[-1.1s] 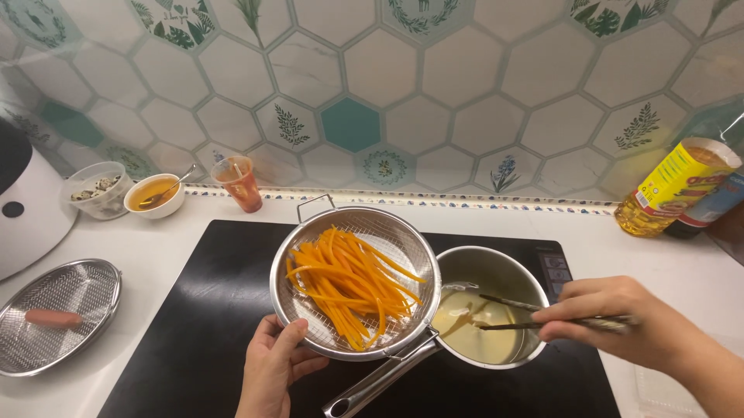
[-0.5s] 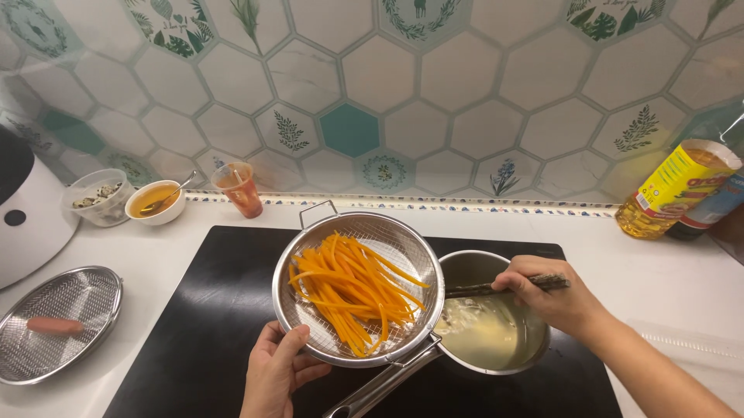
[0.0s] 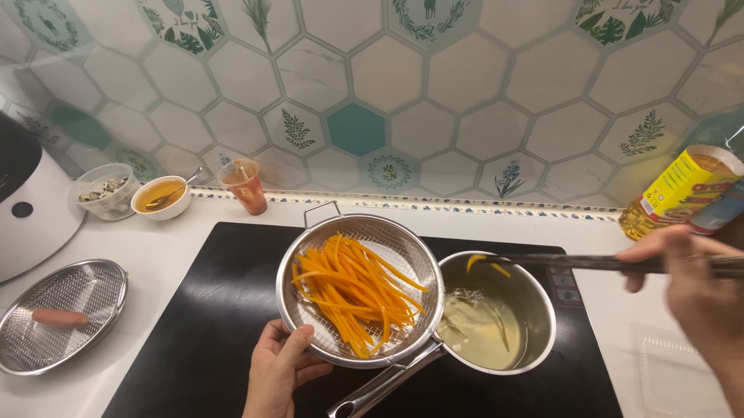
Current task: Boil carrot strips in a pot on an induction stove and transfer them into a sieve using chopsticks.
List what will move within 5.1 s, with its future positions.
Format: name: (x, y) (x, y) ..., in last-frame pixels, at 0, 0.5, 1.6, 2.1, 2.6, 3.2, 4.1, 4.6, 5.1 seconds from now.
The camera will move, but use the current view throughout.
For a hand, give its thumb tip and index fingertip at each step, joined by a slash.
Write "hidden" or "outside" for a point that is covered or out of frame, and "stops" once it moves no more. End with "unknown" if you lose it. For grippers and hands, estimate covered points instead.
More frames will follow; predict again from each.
round steel sieve: (360, 290) (392, 295) (356, 290) (361, 289) (407, 300) (354, 286) (368, 288) (374, 293) (474, 304)
pair of dark chopsticks: (616, 264) (536, 260) (526, 316) (624, 279) (532, 232) (545, 299) (548, 328) (615, 305) (662, 257)
pile of carrot strips: (352, 291) (383, 296) (348, 291) (353, 289) (396, 301) (347, 288) (362, 289) (369, 292) (461, 304)
single long carrot strip: (500, 327) (500, 327) (485, 339) (477, 278) hidden hidden hidden hidden hidden
small carrot piece: hidden hidden hidden hidden hidden hidden (468, 335) (491, 305) hidden
left hand: (306, 322)/(301, 326) (334, 321)/(328, 325) (300, 323)/(296, 328) (306, 322)/(302, 324) (343, 325)/(338, 328) (297, 320)/(297, 321) (308, 318)/(307, 319) (317, 320)/(311, 324) (392, 312)/(380, 301)
right hand: (657, 236)/(623, 262) (569, 244)/(536, 253) (531, 305)/(526, 322) (678, 245)/(638, 278) (584, 189)/(552, 218) (552, 285)/(543, 292) (561, 307)/(553, 317) (659, 270)/(617, 299) outside

